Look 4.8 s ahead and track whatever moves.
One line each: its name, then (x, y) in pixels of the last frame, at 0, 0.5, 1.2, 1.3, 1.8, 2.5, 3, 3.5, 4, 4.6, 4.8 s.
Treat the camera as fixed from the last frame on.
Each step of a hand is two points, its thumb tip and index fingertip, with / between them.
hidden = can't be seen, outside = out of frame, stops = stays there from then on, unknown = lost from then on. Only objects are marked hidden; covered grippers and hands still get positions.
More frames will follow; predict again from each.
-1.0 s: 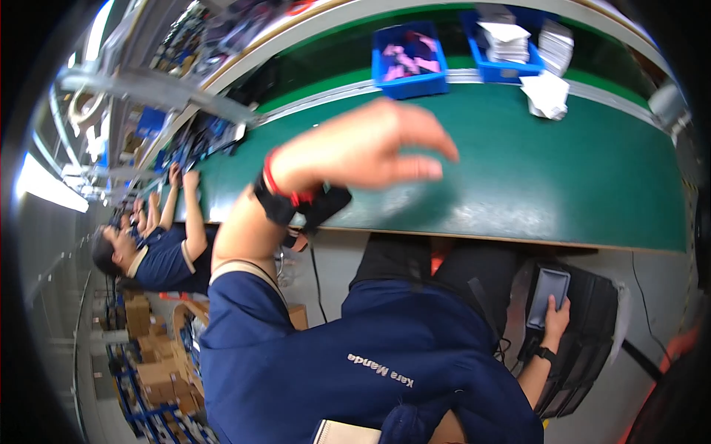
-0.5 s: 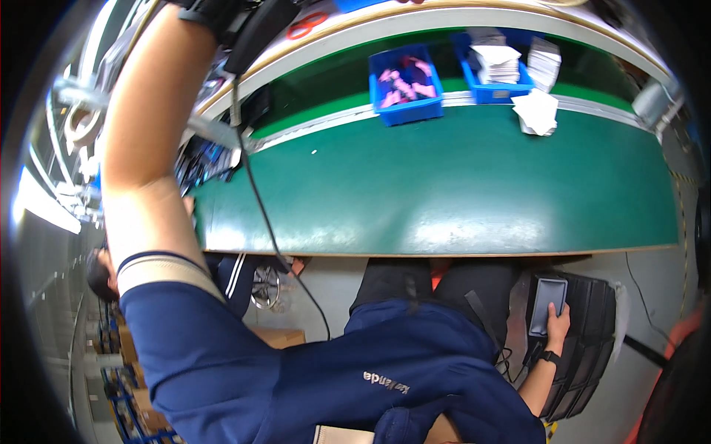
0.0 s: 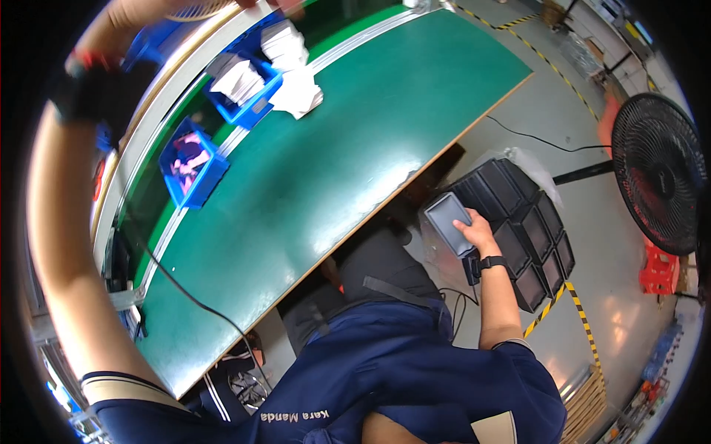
stack of black plastic trays: (449, 224) (447, 226) (432, 232) (431, 232) (428, 232) (506, 211) (400, 52) stops
stack of black plastic trays: (480, 198) (480, 198) (480, 198) (480, 198) (480, 198) (480, 198) (480, 198) (480, 198) (466, 206) (458, 221) (452, 224)
left hand: (298, 17)/(313, 25) (449, 224)/(424, 220) (430, 232)/(397, 237) (428, 233)/(396, 237) (428, 231)/(386, 231) (484, 290)/(483, 220) (405, 152)/(390, 118) (452, 243)/(459, 222) (451, 228)/(434, 221) (446, 221)/(433, 225) (441, 220)/(439, 232)
right hand: (456, 223)/(465, 211) (453, 221)/(458, 218) (441, 220)/(456, 220) (439, 218)/(455, 219) (439, 209)/(443, 220) (583, 220)/(561, 193) (479, 101)/(493, 74) (508, 189)/(509, 185) (454, 227)/(469, 214) (484, 191)/(488, 187) (461, 203)/(463, 198)

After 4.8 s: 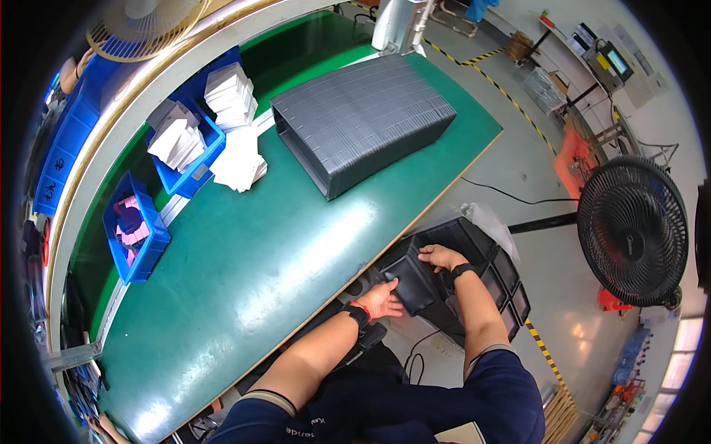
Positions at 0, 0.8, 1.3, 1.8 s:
stack of black plastic trays: (408, 280) (429, 268) (487, 212) (425, 172)
left hand: (397, 279)/(394, 288) (412, 292)/(386, 277) (444, 313)/(474, 301) (347, 173)/(371, 149)
right hand: (418, 259)/(420, 252) (464, 228)/(462, 237) (572, 250)/(552, 212) (489, 181)/(501, 167)

